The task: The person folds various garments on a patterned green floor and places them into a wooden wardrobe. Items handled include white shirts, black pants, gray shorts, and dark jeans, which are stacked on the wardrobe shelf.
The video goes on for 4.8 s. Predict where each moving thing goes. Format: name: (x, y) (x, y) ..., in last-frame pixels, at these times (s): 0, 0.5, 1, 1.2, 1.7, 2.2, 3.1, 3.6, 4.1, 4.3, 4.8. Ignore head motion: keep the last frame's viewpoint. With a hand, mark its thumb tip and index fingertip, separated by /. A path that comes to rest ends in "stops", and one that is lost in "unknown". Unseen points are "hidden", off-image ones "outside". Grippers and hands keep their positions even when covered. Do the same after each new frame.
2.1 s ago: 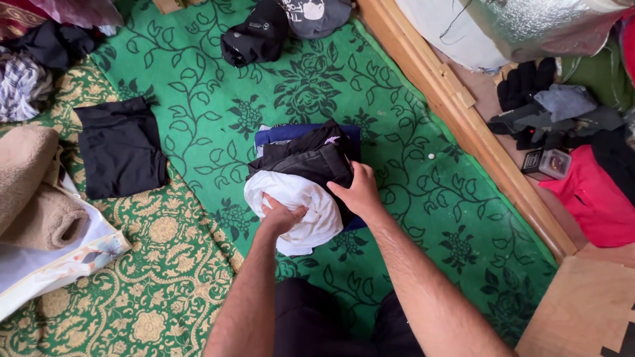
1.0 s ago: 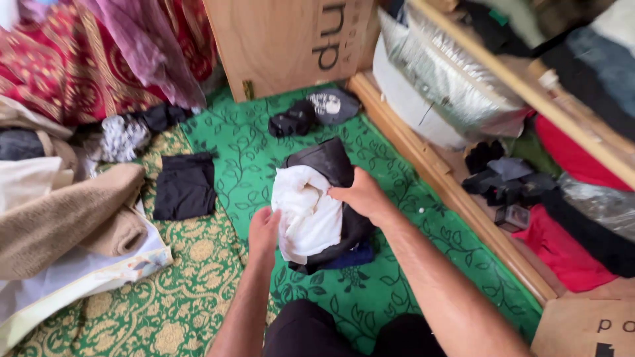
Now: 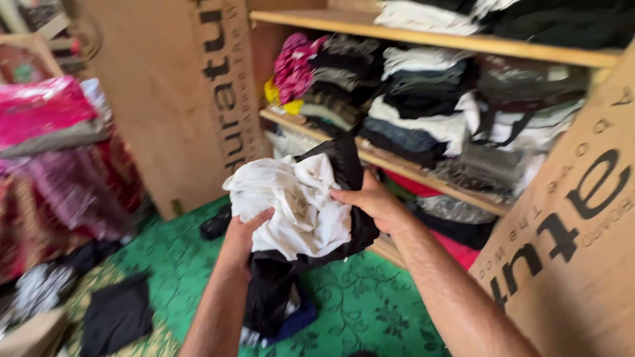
white and black clothes bundle: (300, 203) (358, 27) outside outside outside outside outside stops
left hand: (276, 206)/(268, 196) (334, 0)/(318, 2) outside outside outside outside outside outside (391, 8)/outside (379, 25)/outside (295, 114)/(284, 87)
right hand: (325, 194)/(345, 169) (400, 1)/outside outside outside outside outside outside outside (429, 18)/outside (409, 32)/(418, 0) (341, 108)/(341, 76)

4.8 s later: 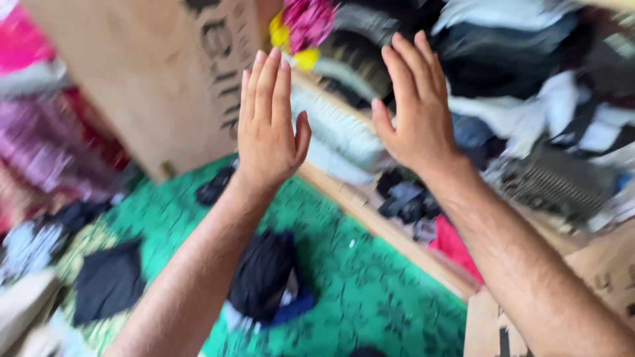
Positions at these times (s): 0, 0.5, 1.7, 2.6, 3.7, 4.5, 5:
black and gray clothes bundle: (261, 278) (261, 278) (248, 269) (248, 271) (410, 106) outside outside
left hand: (301, 111)/(286, 65) (201, 256)/(185, 231) (236, 281)/(228, 269) (221, 288)/(214, 270) (295, 94)/(336, 93) outside outside
right hand: (377, 103)/(385, 50) (274, 231)/(271, 200) (252, 269)/(257, 256) (248, 265)/(265, 250) (524, 96)/(503, 87) outside outside

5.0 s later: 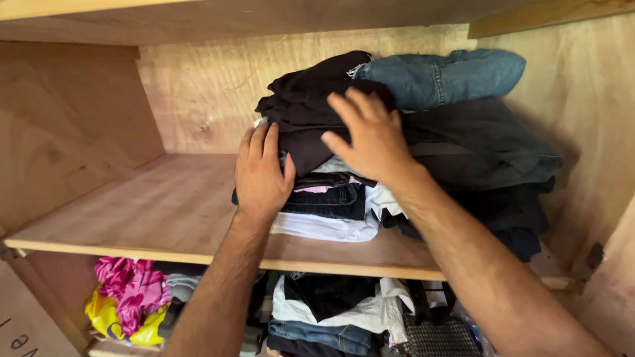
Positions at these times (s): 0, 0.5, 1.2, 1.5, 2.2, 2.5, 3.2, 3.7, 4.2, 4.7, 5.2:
black and gray clothes bundle: (319, 124) (312, 131) (306, 127) (308, 128) (309, 122) stops
left hand: (289, 154)/(276, 124) (281, 167)/(265, 141) (277, 169)/(260, 149) (277, 174)/(258, 148) (275, 245)/(250, 212) (269, 325)/(240, 296) outside outside outside outside outside
right hand: (328, 138)/(331, 97) (311, 144)/(312, 114) (305, 151)/(308, 120) (307, 156)/(310, 121) (329, 237)/(329, 196) (320, 309)/(319, 271) outside outside outside outside outside

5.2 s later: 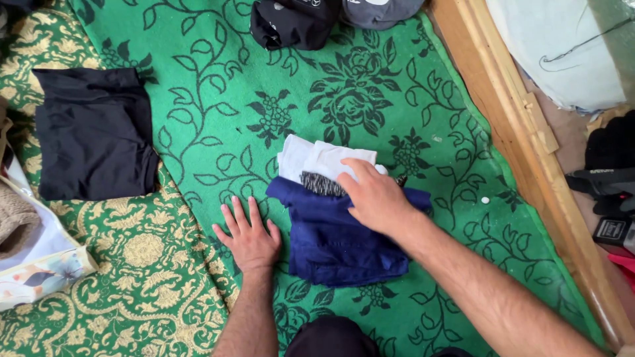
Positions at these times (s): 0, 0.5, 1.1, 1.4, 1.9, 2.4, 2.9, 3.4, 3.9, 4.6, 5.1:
blue-topped folded clothes stack: (342, 218) (346, 211) (366, 220) (516, 270) outside hidden hidden hidden hidden hidden hidden
left hand: (269, 223)/(252, 198) (268, 223)/(251, 198) (271, 224)/(250, 195) (304, 181)/(277, 174) outside/(526, 113) unknown
right hand: (354, 209)/(344, 181) (342, 186)/(346, 159) (371, 223)/(391, 177) outside unknown

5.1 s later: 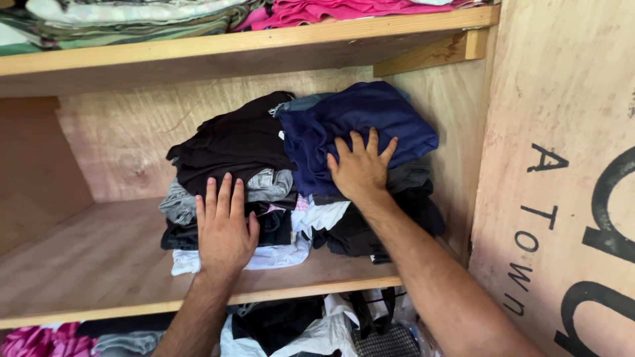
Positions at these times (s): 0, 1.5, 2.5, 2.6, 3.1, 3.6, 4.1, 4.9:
right hand: (329, 156)/(339, 142) outside unknown

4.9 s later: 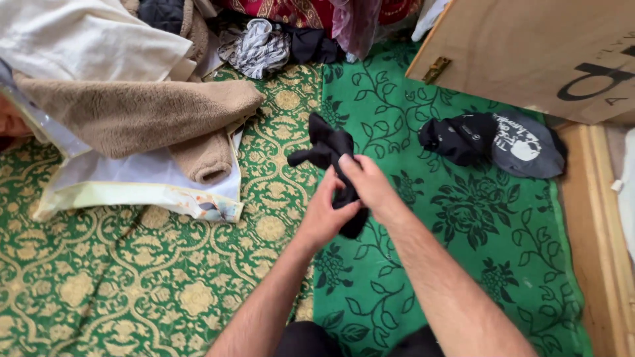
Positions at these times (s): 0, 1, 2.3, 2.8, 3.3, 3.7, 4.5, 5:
black folded shorts: (335, 169) (427, 243) (431, 295) (388, 274) (493, 293) (614, 241) hidden hidden
left hand: (358, 204)/(346, 191) (350, 250)/(335, 229) (274, 275)/(316, 269) (289, 289)/(360, 282) (465, 344)/(485, 345) (595, 282)/(601, 227) unknown
right hand: (342, 156)/(347, 157) (577, 264)/(568, 256) (503, 310)/(514, 252) (504, 300)/(467, 279) (612, 316)/(599, 290) outside unknown

